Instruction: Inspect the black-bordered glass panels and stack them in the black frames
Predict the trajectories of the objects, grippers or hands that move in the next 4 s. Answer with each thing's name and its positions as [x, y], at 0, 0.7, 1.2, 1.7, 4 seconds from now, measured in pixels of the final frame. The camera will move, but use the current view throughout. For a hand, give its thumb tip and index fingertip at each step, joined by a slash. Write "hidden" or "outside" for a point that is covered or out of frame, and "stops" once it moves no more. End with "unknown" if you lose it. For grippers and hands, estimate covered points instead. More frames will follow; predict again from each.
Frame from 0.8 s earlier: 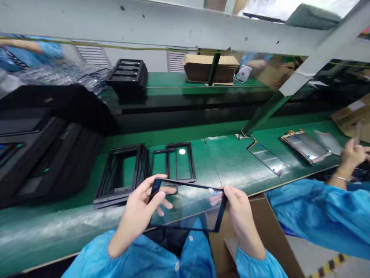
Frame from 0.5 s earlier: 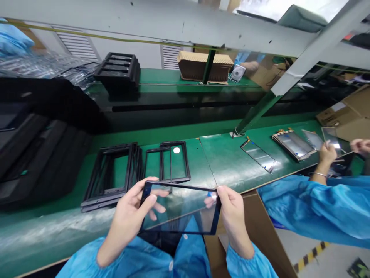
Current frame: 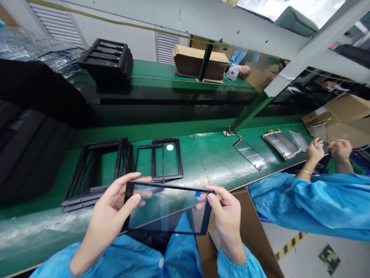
black-bordered glass panel with frame: [168, 209] [158, 223] [168, 224] [168, 218] hidden
left hand: [140, 189]/[138, 174] [172, 203]/[182, 196] [162, 190]/[170, 192] [161, 201]/[164, 175] [57, 81]/[56, 77]
right hand: [207, 190]/[204, 188] [186, 197]/[182, 192] [199, 183]/[186, 187] [182, 187]/[174, 193] [217, 173]/[217, 167]

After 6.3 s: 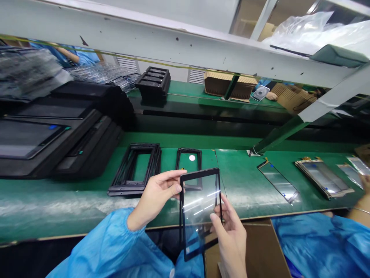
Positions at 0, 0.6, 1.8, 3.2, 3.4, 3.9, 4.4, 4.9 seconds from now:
black-bordered glass panel: [202, 212] [201, 209] [198, 231] [211, 229] [211, 231] [201, 227] [194, 210] [194, 213]
thin black frame: [199, 214] [201, 210] [194, 234] [211, 233] [211, 234] [195, 227] [187, 211] [188, 215]
left hand: [185, 185]/[185, 172] [185, 184]/[185, 171] [187, 199]/[189, 188] [184, 190]/[189, 195] [189, 200]/[198, 201] [195, 208]/[203, 188] [178, 188]/[175, 181] [174, 189]/[173, 177]
right hand: [213, 212]/[221, 196] [212, 211]/[219, 195] [226, 193]/[220, 199] [234, 201]/[235, 195] [234, 200]/[235, 194] [211, 206]/[209, 189] [234, 195]/[224, 203] [231, 201]/[224, 198]

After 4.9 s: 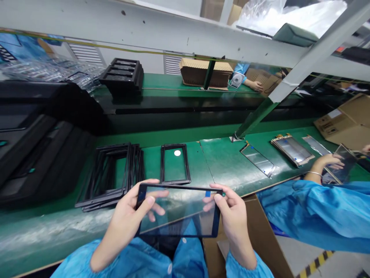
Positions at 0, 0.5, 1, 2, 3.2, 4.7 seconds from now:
black-bordered glass panel: [179, 211] [179, 221] [173, 224] [183, 208] [194, 191] [194, 202]
thin black frame: [179, 211] [179, 221] [173, 224] [183, 208] [194, 191] [194, 202]
left hand: [155, 191]/[154, 178] [176, 199]/[182, 197] [168, 193]/[173, 185] [161, 191]/[160, 181] [177, 200]/[182, 183] [182, 209]/[184, 174]
right hand: [214, 190]/[209, 187] [205, 198]/[202, 195] [205, 185]/[194, 188] [219, 188]/[212, 183] [200, 190]/[210, 172] [201, 198]/[211, 179]

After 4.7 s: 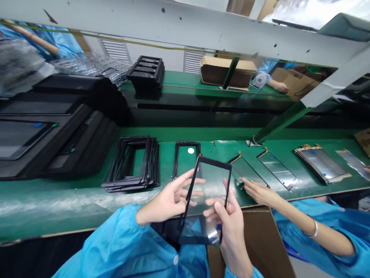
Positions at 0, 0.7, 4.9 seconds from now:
black-bordered glass panel: [206, 201] [213, 198] [15, 141]
black-bordered glass panel: [249, 175] [249, 175] [236, 206]
thin black frame: [187, 161] [187, 161] [193, 168]
left hand: [194, 205]/[198, 171] [174, 195]/[182, 185] [187, 148]/[190, 138]
right hand: [214, 198]/[224, 181] [214, 209]/[215, 197] [245, 202]/[250, 185]

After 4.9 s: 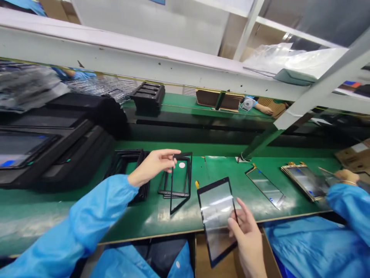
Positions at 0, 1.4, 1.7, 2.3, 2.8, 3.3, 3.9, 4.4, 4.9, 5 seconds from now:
black-bordered glass panel: [219, 220] [189, 216] [189, 215] [187, 219] [184, 228] [182, 228] [175, 222] [174, 223] [175, 232] [168, 230]
thin black frame: [181, 181] [189, 217] [188, 215] [185, 218] [184, 226] [181, 226] [175, 219] [174, 220] [174, 229] [166, 227]
left hand: [176, 162]/[180, 153] [171, 190]/[174, 176] [172, 188]/[174, 175] [173, 195]/[175, 183] [172, 203]/[173, 190] [177, 215]/[188, 190] [160, 195]/[157, 187] [163, 199]/[168, 181] [179, 209]/[189, 206] [180, 212]/[192, 208]
right hand: [229, 218]/[236, 200] [200, 216]/[208, 199] [199, 216]/[208, 199] [211, 204]/[216, 189] [208, 195]/[206, 193] [189, 200]/[189, 192] [214, 200]/[206, 213] [207, 208]/[205, 206] [200, 212]/[198, 207] [196, 213]/[194, 205]

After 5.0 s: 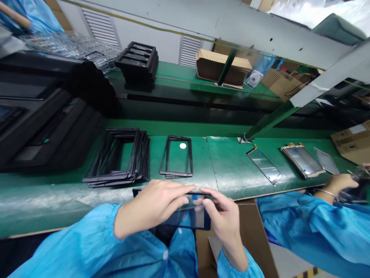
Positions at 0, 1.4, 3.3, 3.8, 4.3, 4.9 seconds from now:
black-bordered glass panel: [172, 210] [191, 203] hidden outside stops
black-bordered glass panel: [264, 165] [264, 165] [264, 165] [236, 184] [224, 190] [196, 206]
thin black frame: [172, 210] [191, 203] hidden hidden hidden hidden
thin black frame: [177, 156] [177, 156] [177, 156] [177, 156] [178, 155] [182, 178]
left hand: [186, 195]/[198, 190] [175, 181]/[172, 172] [44, 87]/[56, 83] unknown
right hand: [204, 195]/[200, 187] [230, 189]/[220, 181] [244, 165]/[246, 161] [225, 194]/[229, 183] unknown

